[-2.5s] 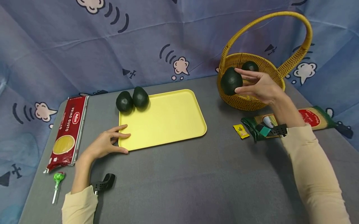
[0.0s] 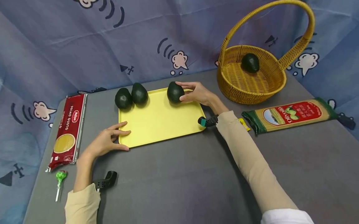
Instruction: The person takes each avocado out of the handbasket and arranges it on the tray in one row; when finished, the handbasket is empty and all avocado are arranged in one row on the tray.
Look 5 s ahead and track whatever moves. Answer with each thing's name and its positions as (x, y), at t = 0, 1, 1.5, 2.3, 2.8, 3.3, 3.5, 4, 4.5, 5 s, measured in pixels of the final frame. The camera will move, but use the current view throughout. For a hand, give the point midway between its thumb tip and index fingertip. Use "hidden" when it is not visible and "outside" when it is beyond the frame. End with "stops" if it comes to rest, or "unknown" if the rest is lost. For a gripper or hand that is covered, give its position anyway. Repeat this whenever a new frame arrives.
dark green avocado: (175, 93) (166, 90) (159, 91) stops
right hand: (184, 92) (175, 89) (168, 89) (166, 89) (169, 88) (176, 89) (183, 89) (208, 81) (243, 66) (250, 59)

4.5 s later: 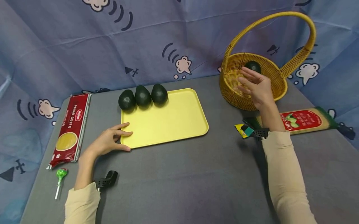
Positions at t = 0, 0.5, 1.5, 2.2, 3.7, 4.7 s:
dark green avocado: (252, 69) (252, 69) (249, 70) (238, 71) (236, 75) (244, 75)
right hand: (245, 73) (252, 66) (258, 62) (249, 66) (241, 72) (252, 72)

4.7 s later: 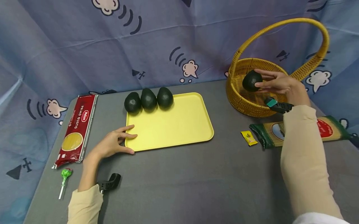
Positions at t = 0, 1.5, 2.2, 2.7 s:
dark green avocado: (252, 81) (218, 93) (192, 99) (187, 98)
right hand: (260, 78) (227, 93) (201, 98) (195, 97)

